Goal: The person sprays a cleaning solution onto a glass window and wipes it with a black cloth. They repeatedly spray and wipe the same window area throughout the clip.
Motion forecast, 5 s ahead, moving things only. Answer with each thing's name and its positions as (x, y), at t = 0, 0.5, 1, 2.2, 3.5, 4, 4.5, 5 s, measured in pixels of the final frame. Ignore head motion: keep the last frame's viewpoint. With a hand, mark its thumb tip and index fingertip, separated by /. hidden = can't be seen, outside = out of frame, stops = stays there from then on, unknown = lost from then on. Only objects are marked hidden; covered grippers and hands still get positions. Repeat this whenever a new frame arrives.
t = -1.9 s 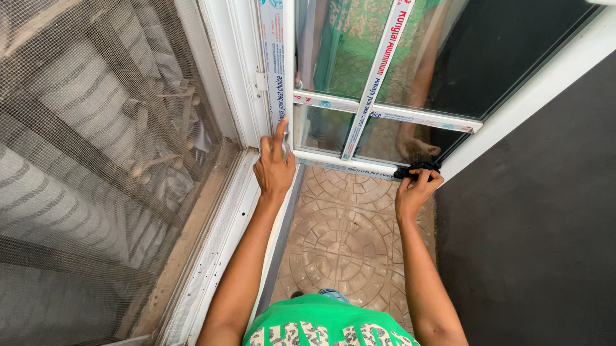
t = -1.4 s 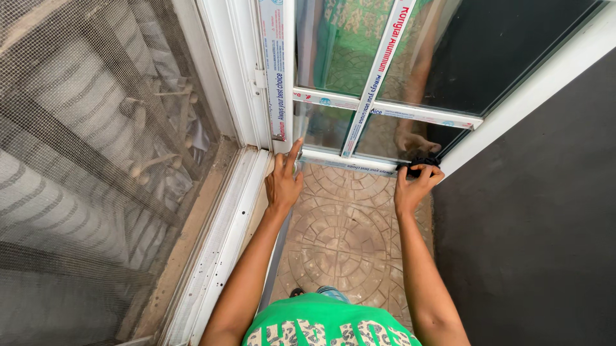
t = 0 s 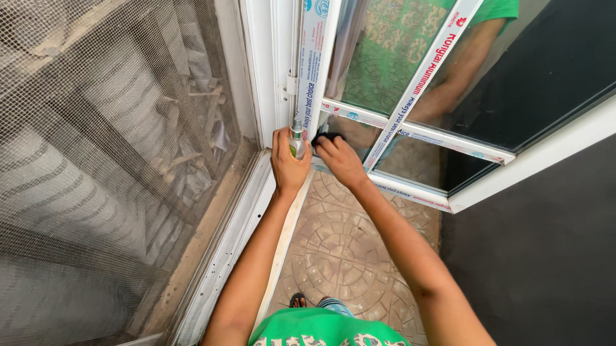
black cloth: (326, 139) (325, 122) (343, 146) (335, 151) (335, 157) (350, 127) (356, 150) (332, 120)
small clear spray bottle: (296, 143) (298, 141) (305, 142) (309, 143) (302, 148) (310, 144) (301, 143) (298, 140)
left hand: (306, 142)/(294, 128) (306, 143)/(292, 122) (314, 145)/(301, 126) (318, 146)/(305, 128) (311, 153)/(296, 132) (319, 149)/(307, 134) (311, 145)/(299, 132) (309, 145)/(294, 125)
right hand: (326, 156)/(317, 146) (333, 143)/(322, 129) (346, 162)/(339, 152) (337, 166)/(332, 157) (338, 169)/(333, 163) (359, 139)/(351, 126) (359, 160)/(356, 151) (336, 131)/(330, 118)

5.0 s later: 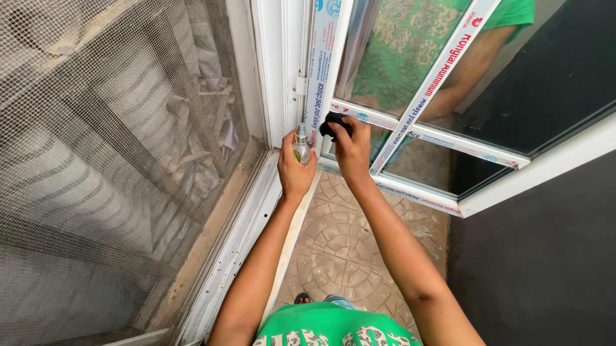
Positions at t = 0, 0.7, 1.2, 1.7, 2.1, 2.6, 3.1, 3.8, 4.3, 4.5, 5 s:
black cloth: (335, 125) (357, 164) (395, 175) (387, 178) (364, 139) (327, 153) (350, 131) (359, 132) (331, 140) (336, 159) (357, 134)
small clear spray bottle: (301, 145) (322, 151) (316, 154) (325, 161) (309, 154) (306, 152) (299, 149) (306, 152) (311, 152) (315, 145) (319, 138)
left hand: (312, 150)/(297, 130) (328, 157)/(325, 125) (320, 164)/(314, 127) (332, 163)/(330, 135) (321, 156)/(300, 126) (313, 155)/(308, 131) (305, 152)/(299, 133) (313, 155)/(305, 136) (317, 152)/(313, 133) (320, 146)/(319, 127) (321, 145)/(323, 110)
right hand: (339, 136)/(333, 123) (360, 176)/(354, 167) (400, 189)/(394, 179) (392, 192)/(386, 182) (369, 153)/(365, 139) (331, 166)/(326, 160) (356, 148)/(349, 133) (364, 146)/(358, 136) (333, 156)/(327, 146) (339, 173)/(334, 166) (363, 147)/(358, 136)

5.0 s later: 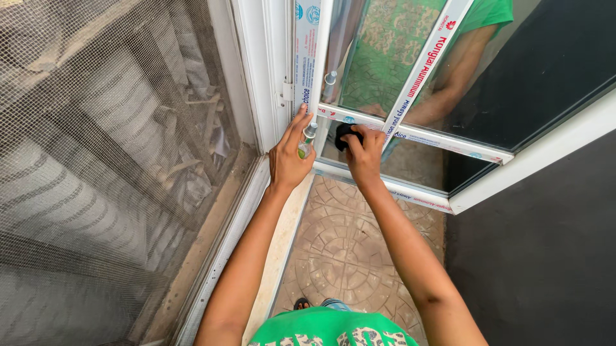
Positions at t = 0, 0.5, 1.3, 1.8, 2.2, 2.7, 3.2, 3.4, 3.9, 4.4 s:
black cloth: (346, 136) (322, 128) (350, 159) (342, 162) (352, 139) (330, 163) (318, 137) (318, 161) (350, 117) (415, 132)
small clear spray bottle: (307, 141) (305, 141) (305, 141) (304, 142) (306, 142) (304, 141) (299, 140) (301, 142) (304, 120) (360, 40)
left hand: (310, 147)/(310, 114) (309, 144)/(308, 111) (309, 150)/(311, 117) (309, 150)/(310, 117) (309, 151)/(310, 119) (307, 149)/(308, 118) (303, 148)/(303, 118) (303, 151)/(303, 120) (323, 119)/(307, 72) (368, 46)/outside
right hand: (352, 148)/(346, 137) (321, 138)/(318, 129) (354, 173)/(346, 164) (345, 174)/(338, 166) (358, 151)/(351, 142) (337, 176)/(327, 167) (325, 154)/(314, 142) (319, 172)/(311, 164) (361, 134)/(350, 121) (425, 149)/(415, 137)

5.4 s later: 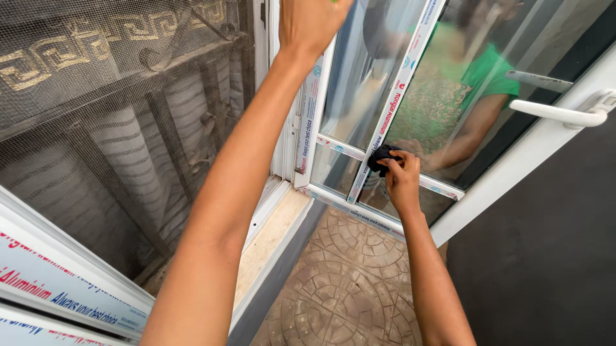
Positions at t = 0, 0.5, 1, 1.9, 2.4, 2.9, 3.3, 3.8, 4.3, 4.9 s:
black cloth: (383, 159) (382, 158) (376, 159) outside (345, 121) (332, 123) (321, 125) (327, 17) (324, 78) (322, 131)
small clear spray bottle: (335, 2) (313, 53) (324, 46) (305, 84) (305, 82) (303, 81) (299, 82) (300, 83) (298, 86) (300, 107)
left hand: outside (318, 56)/(320, 17) (332, 46)/(329, 8) (313, 95)/(300, 47) (307, 91)/(301, 45) (305, 91)/(301, 47) (303, 94)/(301, 44) (301, 96)/(302, 44) (300, 98)/(298, 48) (312, 113)/(294, 67)
right hand: (391, 173)/(381, 162) (390, 171)/(380, 161) (385, 171)/(376, 161) (388, 12)/outside (354, 136)/(345, 131) outside (340, 139)/(320, 129) (345, 29)/(329, 16) unknown

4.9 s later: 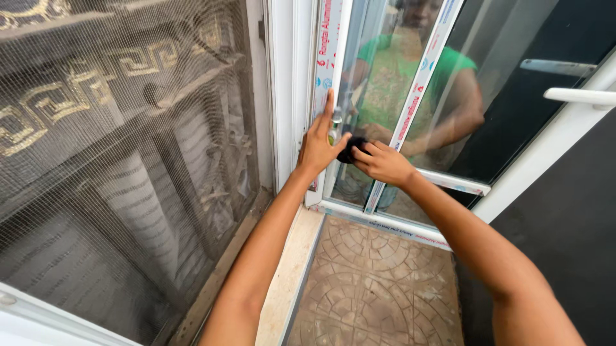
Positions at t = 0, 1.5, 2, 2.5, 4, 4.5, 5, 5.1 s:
black cloth: (351, 150) outside (339, 137) (378, 9) hidden (373, 109) outside (373, 4)
small clear spray bottle: (334, 130) (332, 34) (329, 40) (330, 45) stops
left hand: (346, 134)/(325, 90) (338, 48)/outside (339, 52)/(325, 2) (339, 55)/(325, 9) stops
right hand: (365, 166)/(357, 159) outside (358, 150)/(342, 141) (391, 43)/(383, 17) unknown

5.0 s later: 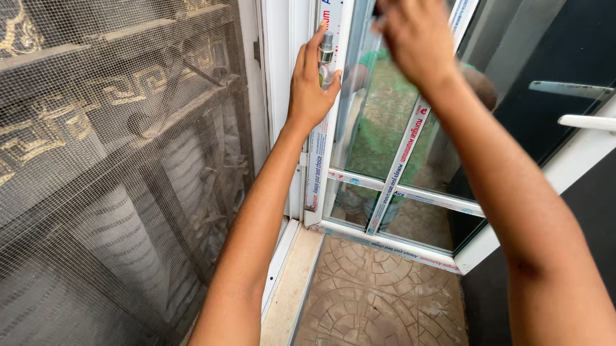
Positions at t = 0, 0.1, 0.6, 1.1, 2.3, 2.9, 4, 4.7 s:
black cloth: (378, 10) (376, 19) (384, 122) (392, 11) (392, 155) (400, 117) (394, 121) (420, 187)
small clear spray bottle: (326, 62) (326, 64) (326, 61) (327, 62) (357, 69) (346, 77) (336, 106) (350, 188)
left hand: (336, 74)/(323, 25) (336, 75)/(323, 26) (335, 72)/(322, 24) (336, 73)/(323, 26) (354, 83)/(366, 29) (356, 95)/(342, 62) (352, 119)/(339, 94) (367, 191)/(360, 172)
right hand: (380, 31)/(386, 11) (362, 64)/(360, 31) (402, 132)/(400, 131) (398, 13)/(403, 3) (400, 172)/(383, 162) (415, 126)/(392, 109) (413, 131)/(397, 104) (465, 163)/(455, 167)

